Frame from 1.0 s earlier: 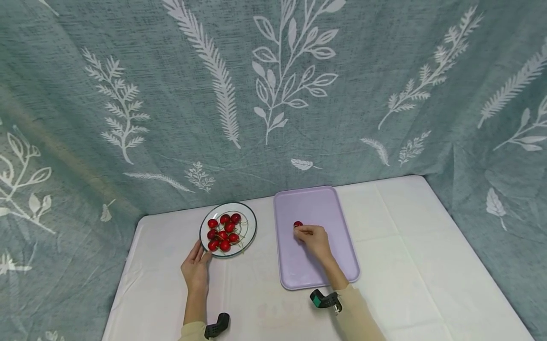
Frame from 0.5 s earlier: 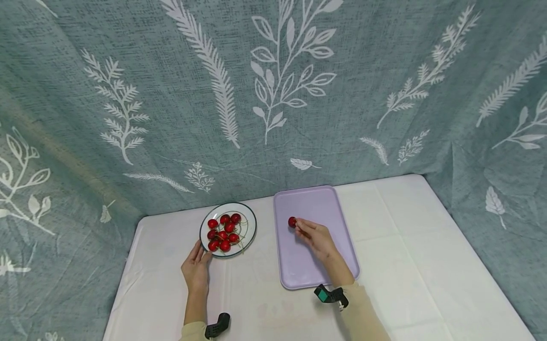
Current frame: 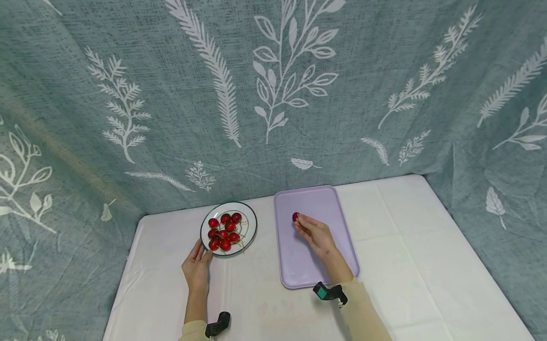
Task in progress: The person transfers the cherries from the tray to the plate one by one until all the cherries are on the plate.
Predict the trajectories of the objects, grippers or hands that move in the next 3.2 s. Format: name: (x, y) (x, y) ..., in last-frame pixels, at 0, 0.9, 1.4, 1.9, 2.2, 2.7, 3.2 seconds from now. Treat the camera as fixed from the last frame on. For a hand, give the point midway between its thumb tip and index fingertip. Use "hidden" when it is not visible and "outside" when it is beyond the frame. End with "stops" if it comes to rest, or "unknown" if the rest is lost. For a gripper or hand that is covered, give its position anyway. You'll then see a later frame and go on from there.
red cherry: (296, 217) (270, 216) (250, 224) (242, 226) stops
right hand: (287, 216) (264, 216) (242, 221) stops

